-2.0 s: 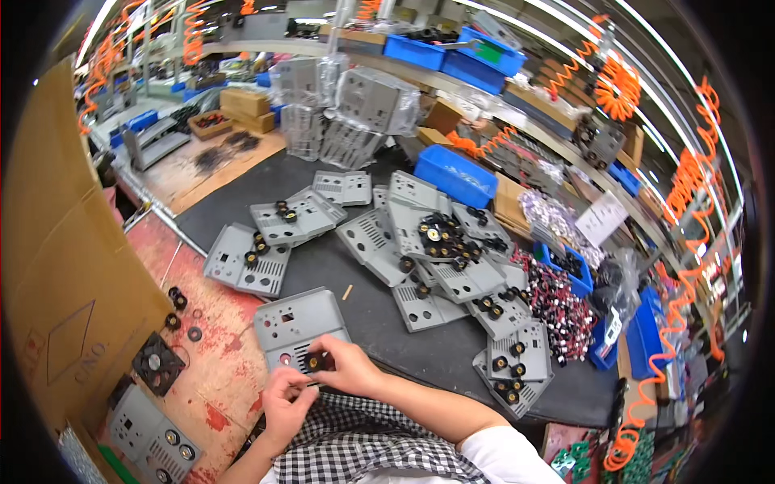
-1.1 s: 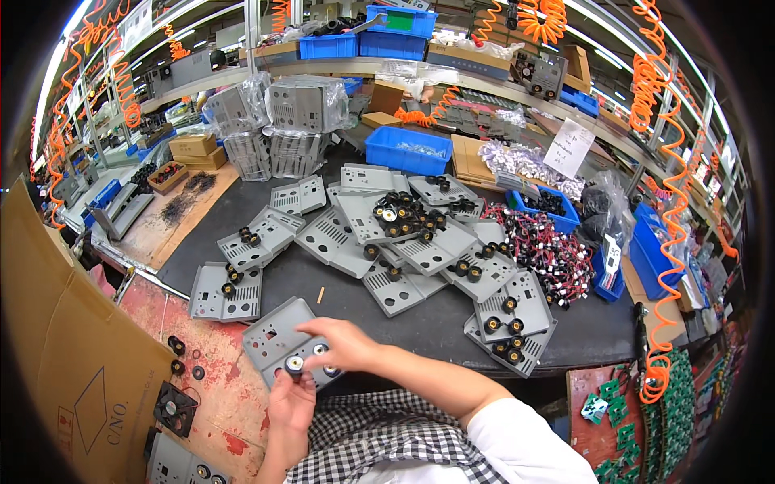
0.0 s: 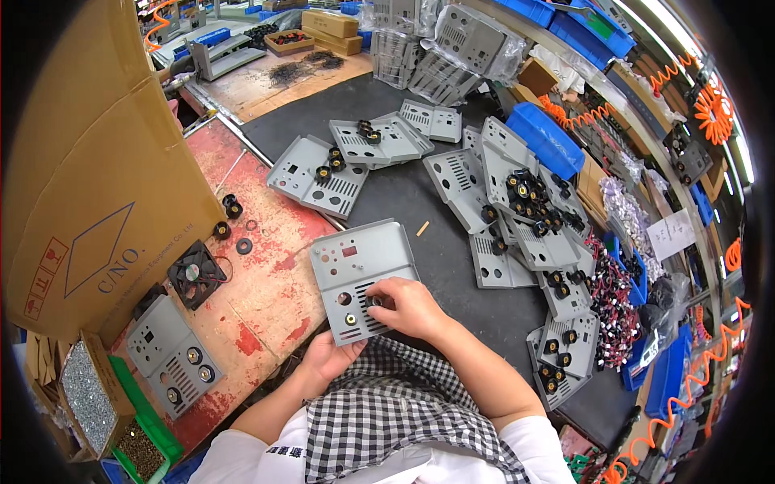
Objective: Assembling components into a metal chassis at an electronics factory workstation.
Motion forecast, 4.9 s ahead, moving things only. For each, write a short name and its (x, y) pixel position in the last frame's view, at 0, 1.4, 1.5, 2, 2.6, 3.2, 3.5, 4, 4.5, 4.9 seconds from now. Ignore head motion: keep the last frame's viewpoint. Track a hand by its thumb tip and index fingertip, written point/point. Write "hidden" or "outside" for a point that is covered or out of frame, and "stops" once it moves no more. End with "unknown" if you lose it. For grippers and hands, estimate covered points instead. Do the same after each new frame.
grey metal chassis panel: (364, 278) (383, 287) (379, 286) (298, 301) (164, 355) stops
grey metal chassis panel: (318, 177) (318, 177) (318, 177) (318, 177) (318, 177) (321, 177) (325, 238) (352, 268) stops
black and brass socket connector: (351, 319) (359, 328) (355, 330) (276, 353) (169, 393) stops
black and brass socket connector: (335, 154) (335, 154) (335, 154) (335, 154) (335, 154) (335, 154) (349, 213) (366, 281) (376, 294) (395, 300)
black and brass socket connector: (337, 165) (337, 165) (337, 165) (337, 165) (337, 165) (337, 165) (346, 230) (355, 299) (339, 298) (339, 298)
black and brass socket connector: (323, 173) (323, 173) (323, 173) (323, 173) (323, 173) (323, 173) (328, 235) (321, 305) (316, 301) (316, 301)
left hand: (340, 321)/(354, 313) (358, 348)/(365, 323) (355, 348)/(363, 323) (289, 366)/(288, 330) (174, 399)/(155, 379) (249, 375)/(240, 361) (366, 351)/(371, 330) (352, 327)/(363, 319) (378, 341)/(376, 325) (392, 315)/(392, 307)
right hand: (374, 312)/(372, 292) (359, 314)/(371, 304) (361, 324)/(368, 315) (349, 343)/(351, 327) (231, 377)/(221, 363) (355, 232)/(351, 210) (338, 307)/(340, 298) (352, 338)/(350, 328) (374, 312)/(372, 281) (400, 304)/(401, 294)

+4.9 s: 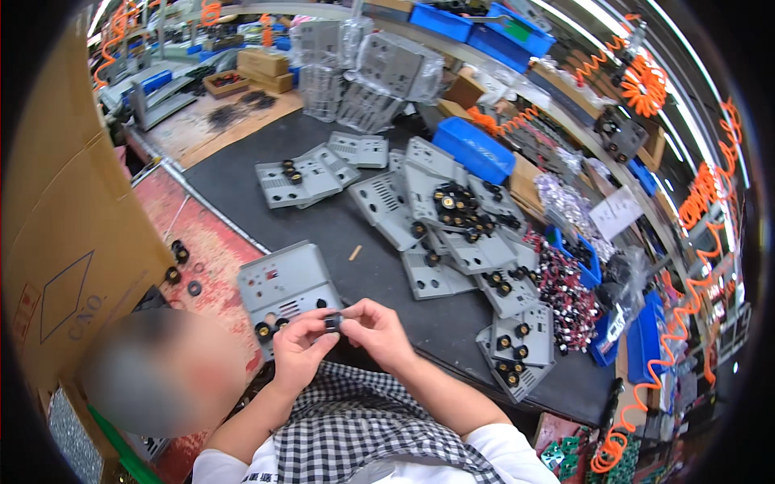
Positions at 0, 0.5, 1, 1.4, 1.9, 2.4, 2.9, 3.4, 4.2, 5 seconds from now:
black and brass socket connector: (333, 322) (326, 324) (338, 351) (334, 324) hidden hidden hidden (339, 319) hidden hidden
black and brass socket connector: (282, 324) (282, 324) (282, 324) (282, 326) (280, 329) (287, 324) (285, 324) (286, 321) (305, 334) (330, 320)
left hand: (333, 336)/(332, 329) (312, 328)/(320, 323) (325, 351)/(333, 347) (324, 329)/(333, 319) (320, 338)/(332, 330) (323, 339)/(335, 327) (325, 340)/(334, 329) (331, 338)/(343, 322) (309, 352)/(306, 342) (308, 319)/(317, 316)
right hand: (340, 325)/(340, 316) (340, 324)/(339, 293) (344, 339)/(340, 321) (338, 319)/(333, 305) (331, 336)/(329, 330) (340, 329)/(339, 322) (332, 327)/(339, 317) (345, 303)/(352, 304) (309, 347)/(296, 322) (333, 324)/(331, 286)

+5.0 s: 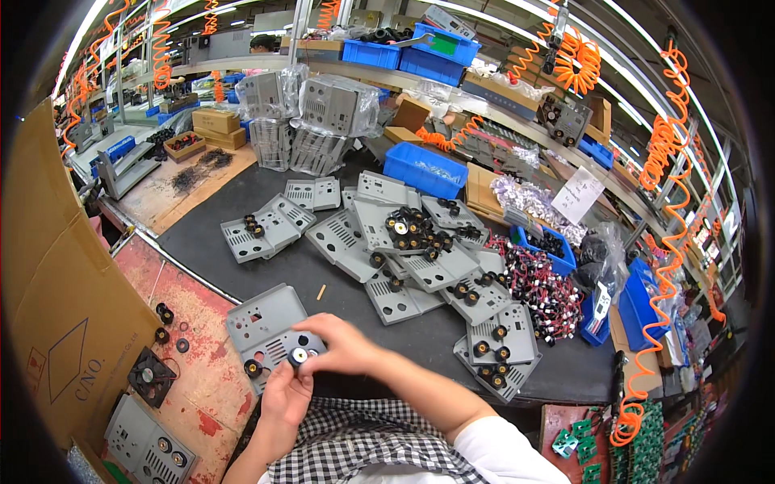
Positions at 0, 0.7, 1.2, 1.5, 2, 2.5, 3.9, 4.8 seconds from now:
grey metal chassis panel: (274, 334) (280, 340) (283, 352) (282, 350) (280, 346) (279, 344) (274, 333) (274, 333)
black and brass socket connector: (299, 356) (306, 353) (310, 352) (310, 352) hidden hidden (312, 344) hidden
black and brass socket connector: (252, 368) (260, 372) (265, 384) (265, 382) (260, 377) (258, 373) (273, 365) (273, 349)
left hand: (284, 359)/(291, 355) (301, 375)/(303, 369) (292, 352)/(306, 347) (296, 354)/(312, 347) (293, 349)/(306, 343) (294, 350)/(302, 344) (315, 407)/(318, 399) (268, 356)/(272, 354)
right hand: (305, 360)/(296, 326) (314, 359)/(312, 343) (324, 370)/(318, 354) (319, 362)/(314, 348) (315, 354)/(314, 350) (312, 354)/(314, 345) (275, 377)/(264, 355) (279, 353)/(279, 338)

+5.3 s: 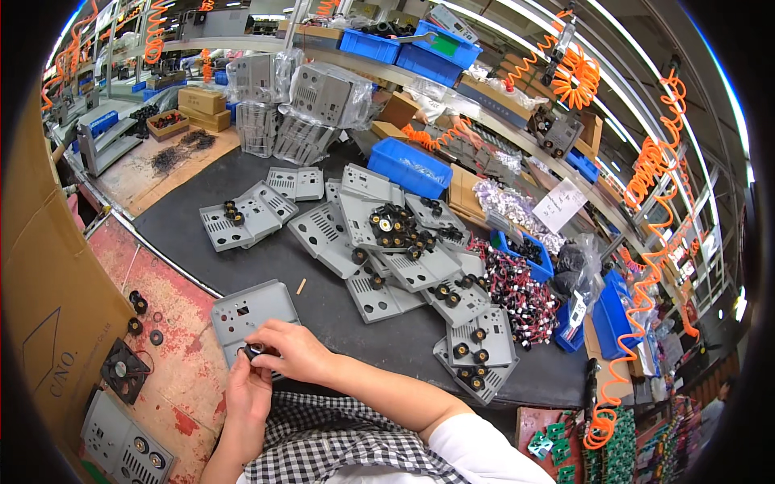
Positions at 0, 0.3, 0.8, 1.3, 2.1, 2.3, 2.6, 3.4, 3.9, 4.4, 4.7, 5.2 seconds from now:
grey metal chassis panel: (257, 324) (257, 324) (266, 344) (262, 342) (257, 348) (236, 357) (149, 385) (117, 448) (124, 439) stops
grey metal chassis panel: (326, 240) (326, 240) (326, 240) (326, 240) (326, 240) (326, 240) (326, 240) (326, 240) (326, 240) (315, 275) (286, 338) (267, 346)
black and brass socket connector: hidden hidden hidden (310, 358) (259, 377) (240, 383) (217, 390) (159, 451) (152, 457) stops
black and brass socket connector: hidden hidden hidden (298, 342) (299, 346) (282, 352) (201, 366) (143, 438) (136, 441) stops
black and brass socket connector: (252, 352) (246, 390) (267, 382) (265, 384) (260, 386) (241, 395) (170, 423) outside stops
black and brass socket connector: (360, 255) (360, 255) (360, 255) (360, 255) (360, 255) (360, 255) (360, 255) (360, 255) (360, 255) (344, 269) (306, 312) (252, 316)
left hand: (238, 352)/(250, 343) (223, 384)/(230, 375) (258, 384)/(265, 374) (265, 400)/(268, 382) (266, 405)/(266, 383) (250, 412)/(250, 388) (181, 446)/(165, 411) outside/(119, 483) (211, 436)/(200, 423) (242, 372)/(255, 366) (255, 350)/(271, 347) (269, 383)/(274, 368)
right hand: (258, 361)/(250, 339) (252, 363)/(245, 346) (278, 374)/(272, 358) (270, 393)/(261, 384) (274, 386)/(272, 375) (263, 396)/(260, 387) (251, 401)/(240, 389) (184, 453)/(169, 445) (293, 289)/(295, 258) (336, 314)/(329, 307) (338, 359)/(334, 355) (378, 238)/(386, 220)

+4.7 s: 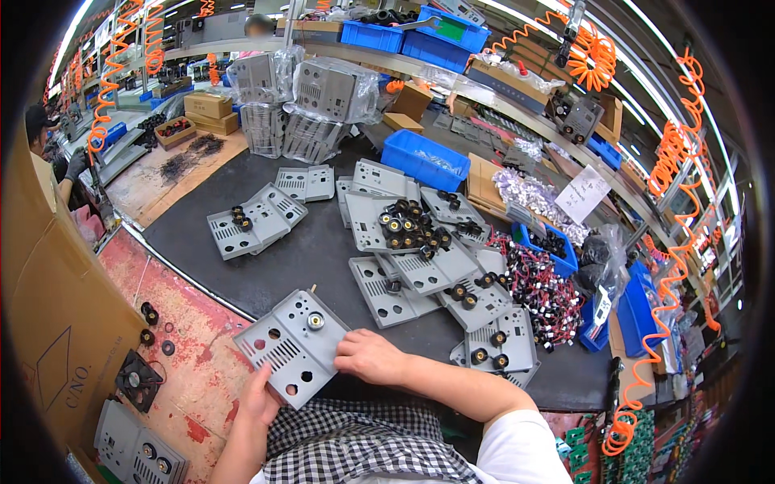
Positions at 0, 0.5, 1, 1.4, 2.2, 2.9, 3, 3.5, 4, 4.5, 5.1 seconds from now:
grey metal chassis panel: (294, 348) (276, 356) (275, 347) (268, 346) (269, 345) (269, 345) (269, 345) (269, 345) (261, 352) stops
black and brass socket connector: (315, 321) (261, 326) (251, 324) (243, 324) stops
black and brass socket connector: hidden (391, 224) (388, 221) (250, 365) stops
black and brass socket connector: hidden hidden (403, 223) (373, 262) (288, 371) (284, 368) (284, 368) (315, 398) (313, 370) hidden hidden
left hand: (264, 360)/(282, 356) (280, 392)/(286, 376) (299, 379)/(323, 371) (290, 378)/(311, 376) (290, 388)/(283, 380) (274, 371)/(279, 359) (271, 377)/(276, 365) (305, 400)/(312, 393) (306, 374)/(312, 365) (300, 386)/(310, 378) (300, 389)/(311, 378)
right hand: (350, 367)/(345, 364) (392, 237)/(400, 218) (388, 230)/(398, 216) (263, 373)/(256, 354) (294, 373)/(294, 365) (271, 413)/(253, 388) (303, 362)/(297, 325) (322, 399)/(313, 380) (319, 370)/(313, 354) (310, 385)/(309, 379) (308, 377)/(312, 369)

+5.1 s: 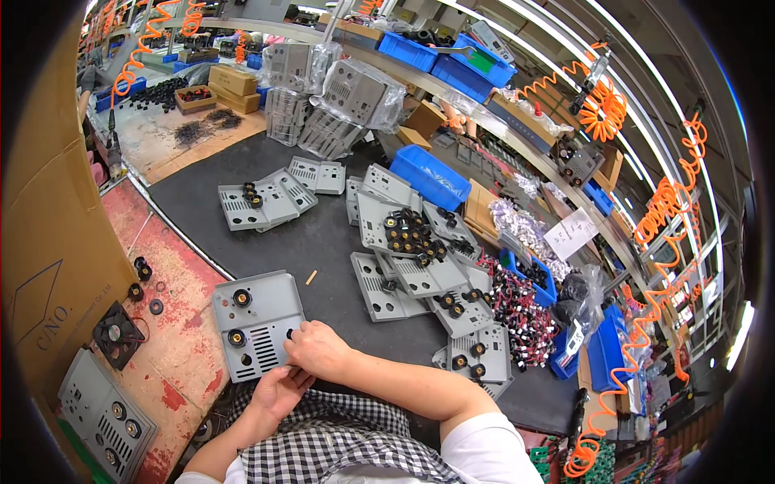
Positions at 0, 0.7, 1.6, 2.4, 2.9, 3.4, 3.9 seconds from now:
black and brass socket connector: (241, 298) (240, 298) (243, 304) (290, 354) (281, 360) (288, 349) (294, 340)
left hand: (286, 370)/(297, 360) (293, 368)/(306, 354) (299, 373)/(314, 372) (284, 358)/(292, 352) (262, 363)/(273, 349) (275, 370)/(280, 362) (281, 340)/(295, 338)
right hand: (295, 358)/(300, 351) (298, 338)/(299, 325) (249, 317)/(243, 295) (297, 355)/(298, 344) (288, 372)/(281, 344) (300, 356)/(298, 337) (309, 364)/(306, 345)

